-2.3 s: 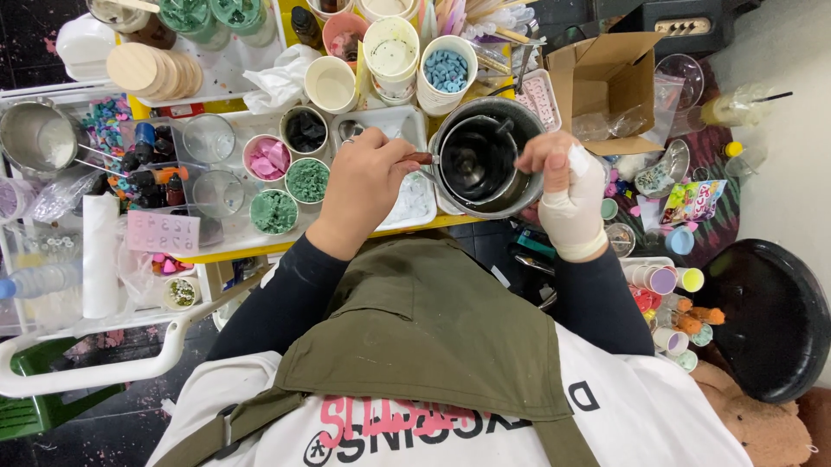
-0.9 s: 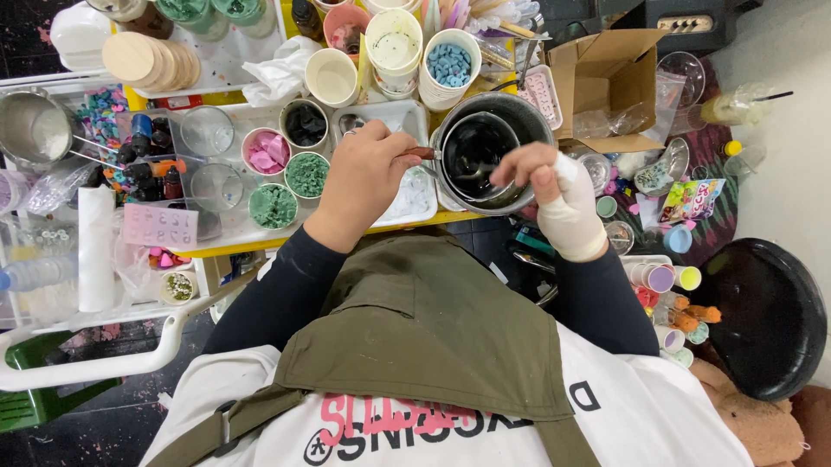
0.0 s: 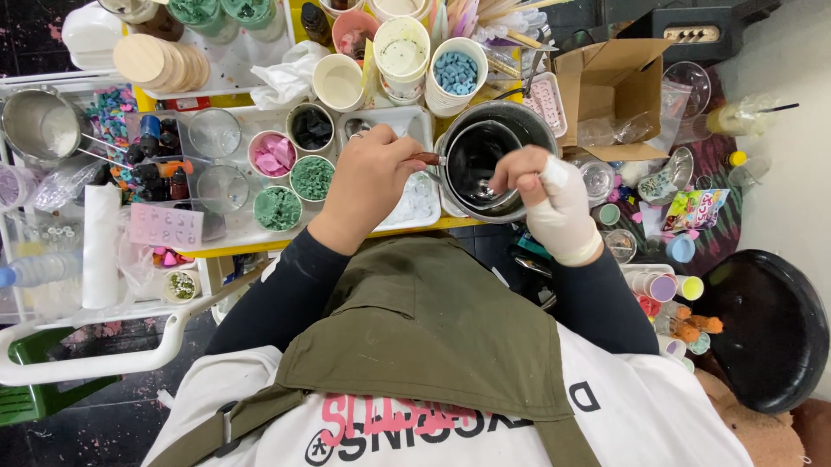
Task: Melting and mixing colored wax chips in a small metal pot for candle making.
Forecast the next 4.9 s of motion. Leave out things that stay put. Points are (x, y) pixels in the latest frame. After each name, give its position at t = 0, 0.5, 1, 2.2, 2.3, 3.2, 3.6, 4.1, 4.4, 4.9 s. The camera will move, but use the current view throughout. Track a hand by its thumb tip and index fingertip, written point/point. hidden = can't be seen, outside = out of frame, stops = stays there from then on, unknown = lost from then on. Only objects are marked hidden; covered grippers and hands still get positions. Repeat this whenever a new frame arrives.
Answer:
thin metal stirring spoon: (490, 187) (489, 174) (495, 151) (512, 213) (495, 191) (491, 185) (501, 202) (508, 196) (527, 157) (504, 170)
right hand: (522, 176)/(510, 182) (537, 170)/(519, 174) (569, 169)/(541, 171) (558, 188)/(538, 196) (541, 185)/(523, 194) (537, 181)/(521, 186) (538, 195)/(525, 196) (568, 196)/(538, 198) (603, 172)/(575, 170) (584, 178)/(555, 177)

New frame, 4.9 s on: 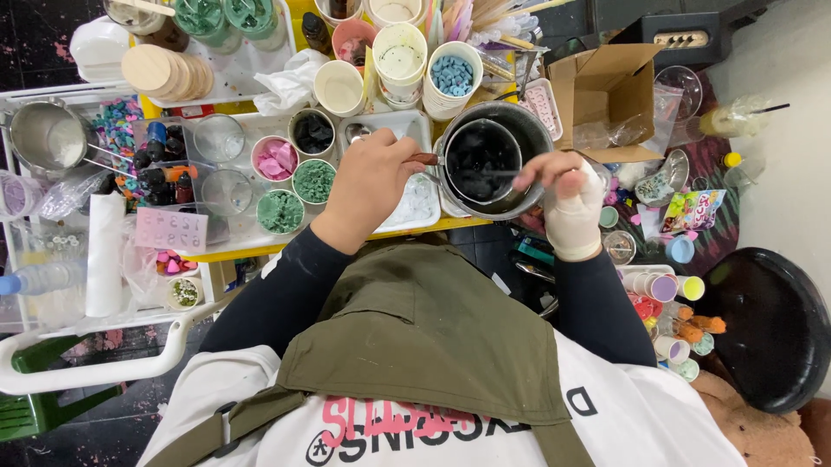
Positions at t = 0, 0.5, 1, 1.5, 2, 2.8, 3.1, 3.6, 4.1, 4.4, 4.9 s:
thin metal stirring spoon: (501, 173) (525, 164) (523, 155) (527, 158) (525, 151) (503, 204) (524, 151) (527, 163) (526, 172) (493, 162) (521, 172)
left hand: (423, 165)/(413, 160) (422, 165)/(412, 161) (422, 168)/(416, 164) (424, 170)/(416, 165) (424, 171)/(416, 167) (425, 174)/(418, 166) (425, 174)/(416, 165) (426, 174)/(417, 165) (426, 171)/(421, 163) (426, 170)/(422, 159) (402, 143)/(412, 135)
right hand: (580, 178)/(552, 179) (608, 162)/(579, 165) (606, 151)/(578, 153) (580, 158)/(559, 164) (559, 149)/(546, 156) (541, 189)/(519, 194) (584, 161)/(546, 165) (591, 149)/(551, 172) (586, 162)/(545, 179) (558, 183)/(524, 186) (598, 206)/(554, 199)

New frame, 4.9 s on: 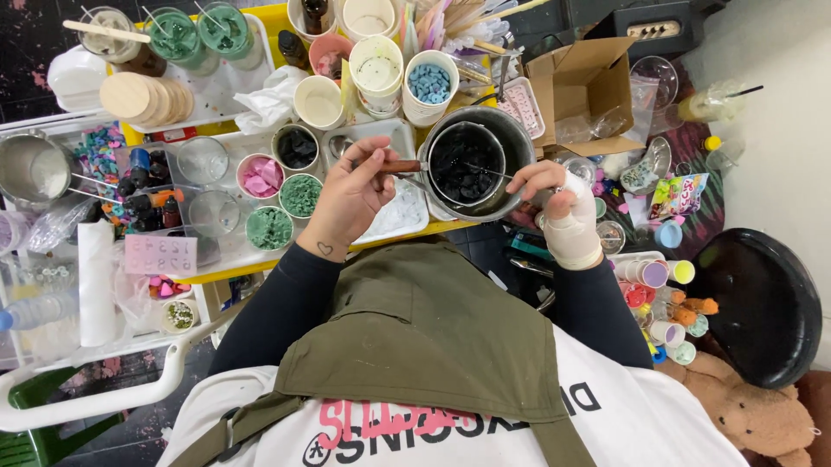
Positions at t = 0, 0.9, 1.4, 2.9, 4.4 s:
thin metal stirring spoon: (493, 173) (491, 154) (482, 157) (470, 201) (448, 179)
small metal pot with wooden handle: (466, 163) (457, 162) (454, 163) stops
left hand: (376, 152)/(385, 144) (375, 159)/(389, 149) (374, 158)/(382, 167) (371, 155)/(377, 164) (368, 151)/(372, 161)
right hand: (569, 200)/(528, 196) (514, 151)/(505, 165) (516, 161)/(499, 177) (508, 174)/(495, 191) (471, 196)/(470, 197)

